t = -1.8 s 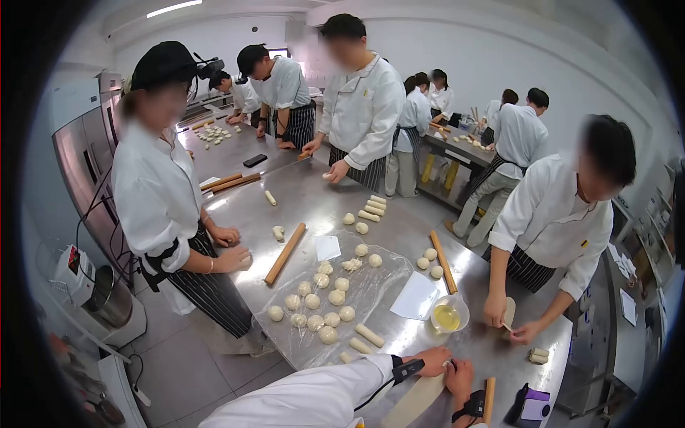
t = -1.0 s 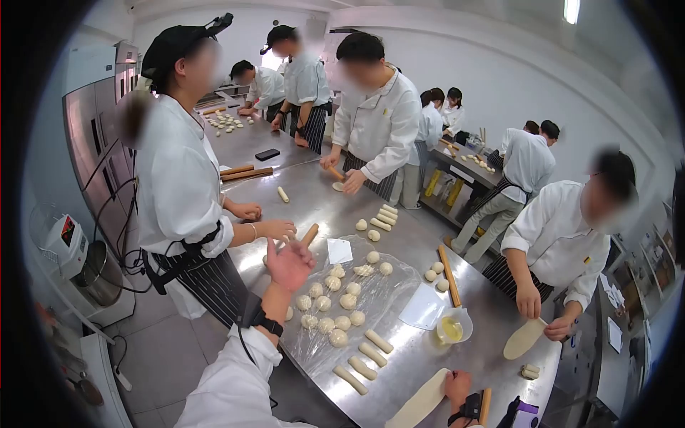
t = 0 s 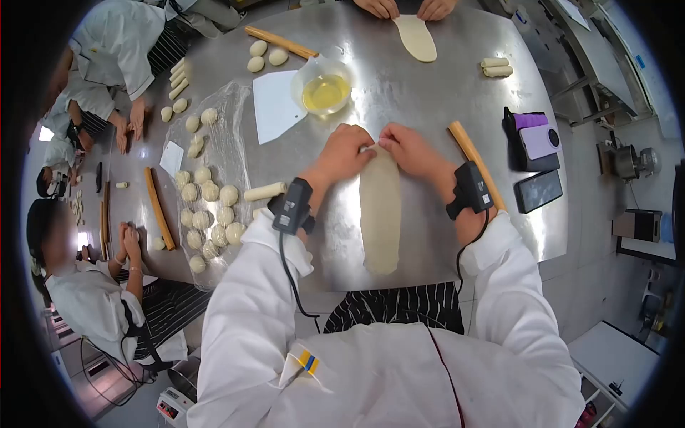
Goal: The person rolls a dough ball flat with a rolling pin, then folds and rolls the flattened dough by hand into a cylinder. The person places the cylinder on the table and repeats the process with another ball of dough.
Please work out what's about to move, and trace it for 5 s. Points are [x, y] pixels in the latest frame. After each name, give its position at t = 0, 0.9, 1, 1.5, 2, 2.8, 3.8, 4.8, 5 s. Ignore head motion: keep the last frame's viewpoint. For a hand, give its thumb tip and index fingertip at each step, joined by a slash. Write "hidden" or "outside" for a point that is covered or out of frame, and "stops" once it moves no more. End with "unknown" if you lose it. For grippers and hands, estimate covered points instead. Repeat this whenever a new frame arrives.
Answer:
left hand: [370, 156]/[370, 145] [361, 127]/[365, 125] [361, 128]/[366, 126] [364, 134]/[367, 133] [363, 123]/[363, 121] [354, 131]/[364, 120] [360, 158]/[366, 128] [357, 176]/[364, 145] [357, 180]/[363, 148]
right hand: [381, 143]/[383, 141] [385, 131]/[381, 116] [386, 129]/[384, 112] [386, 132]/[384, 121] [388, 124]/[388, 114] [401, 126]/[391, 108] [396, 152]/[390, 122] [397, 168]/[388, 142] [397, 174]/[387, 149]

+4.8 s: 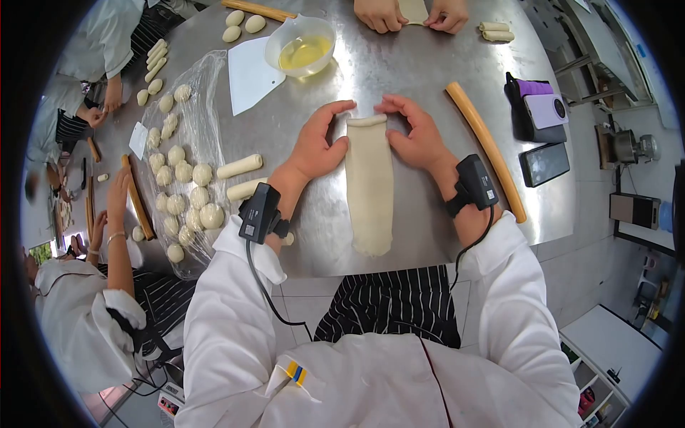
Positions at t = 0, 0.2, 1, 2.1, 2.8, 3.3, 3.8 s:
flattened dough strip rolled into a cylinder: [369, 182] [369, 187] [370, 197] [371, 203] [374, 213] [374, 216] [373, 223]
left hand: [344, 142]/[351, 107] [343, 147]/[349, 110] [338, 174]/[348, 139] [354, 200]/[353, 162] [348, 227]/[351, 192] [354, 236]/[354, 205] [362, 257]/[347, 215]
right hand: [390, 132]/[379, 103] [390, 139]/[378, 111] [395, 163]/[379, 131] [383, 196]/[381, 166] [397, 220]/[392, 186] [390, 229]/[387, 196] [388, 250]/[391, 221]

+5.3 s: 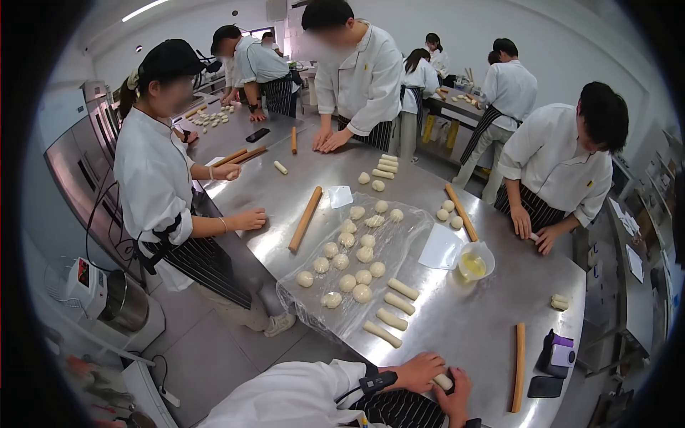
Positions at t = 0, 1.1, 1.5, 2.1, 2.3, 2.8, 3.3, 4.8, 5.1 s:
flattened dough strip rolled into a cylinder: [442, 381] [432, 390] [431, 393] [426, 399] [442, 378] [450, 357] [441, 363] [429, 355] [436, 344]
left hand: [434, 382]/[444, 371] [424, 388]/[433, 381] [419, 392]/[428, 382] [417, 395]/[423, 389] [431, 376]/[440, 370] [443, 388]/[455, 349] [444, 392]/[448, 359] [465, 378]/[459, 347] [475, 357]/[472, 328]
right hand: [435, 388]/[450, 375] [426, 395]/[436, 385] [425, 398]/[435, 386] [420, 401]/[428, 391] [434, 389]/[445, 375] [466, 389]/[480, 378] [465, 390]/[475, 381] [458, 394]/[464, 386] [458, 393]/[463, 386]

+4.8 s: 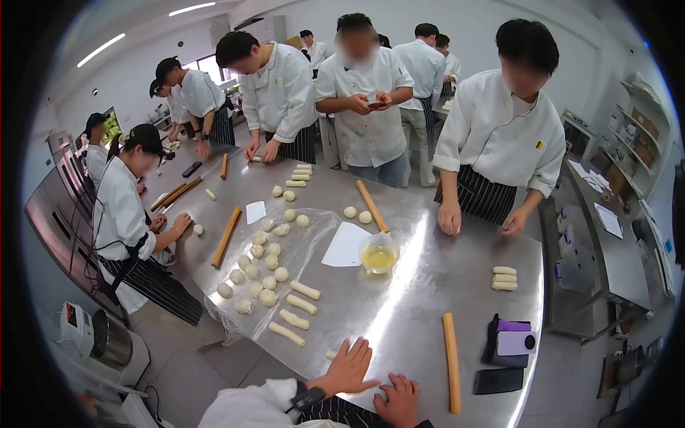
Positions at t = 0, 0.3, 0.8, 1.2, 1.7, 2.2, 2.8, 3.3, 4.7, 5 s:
flattened dough strip rolled into a cylinder: [333, 355] [338, 343] [342, 338] [340, 340] [344, 336] [343, 340] [333, 353] [355, 372] [366, 350] [348, 356]
left hand: [379, 378]/[368, 347] [387, 356]/[377, 325] [389, 355]/[383, 324] [386, 363]/[380, 331] [392, 355]/[386, 324] [387, 366]/[386, 338] [358, 379]/[377, 369] [353, 378]/[365, 371] [351, 355]/[352, 344] [337, 359]/[338, 349]
right hand: [379, 396]/[384, 387] [377, 395]/[382, 388] [377, 394]/[382, 387] [378, 393]/[383, 387] [379, 394]/[383, 389] [379, 394]/[384, 388] [386, 395]/[388, 391] [388, 396]/[389, 394] [372, 357]/[371, 345] [351, 361]/[350, 348]

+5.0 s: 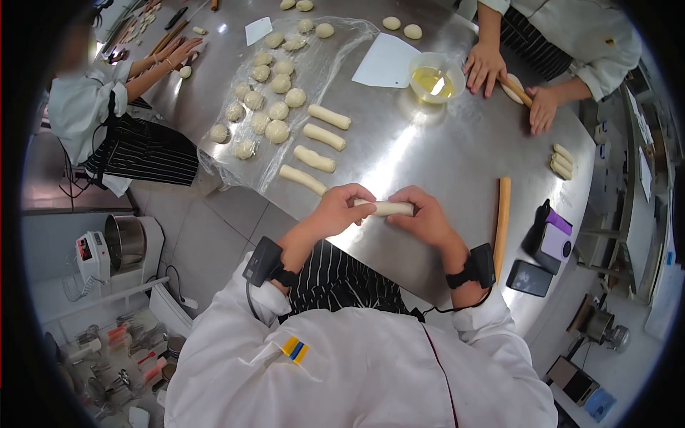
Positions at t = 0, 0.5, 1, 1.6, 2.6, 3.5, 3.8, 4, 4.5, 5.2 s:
flattened dough strip rolled into a cylinder: [384, 209] [337, 93] [338, 99] stops
lumpy dough cylinder: [315, 158] [315, 158] [315, 158] [315, 158] [324, 163] [318, 161] [323, 160] [318, 162] [325, 166] [311, 181]
left hand: [373, 213]/[374, 199] [309, 81]/[309, 74] [307, 197]/[290, 175] [315, 234]/[307, 211] [312, 166]/[314, 156] [295, 171]/[304, 156] [308, 162]/[314, 151] [304, 164]/[309, 154] [316, 171]/[319, 165] [293, 189]/[305, 181]
right hand: [391, 218]/[391, 200] [348, 105]/[352, 89] [392, 208]/[393, 195] [406, 268]/[408, 260] [325, 178]/[330, 160] [326, 177]/[336, 160] [324, 176]/[330, 163] [326, 177]/[330, 166] [322, 176]/[329, 165] [325, 178]/[324, 171]

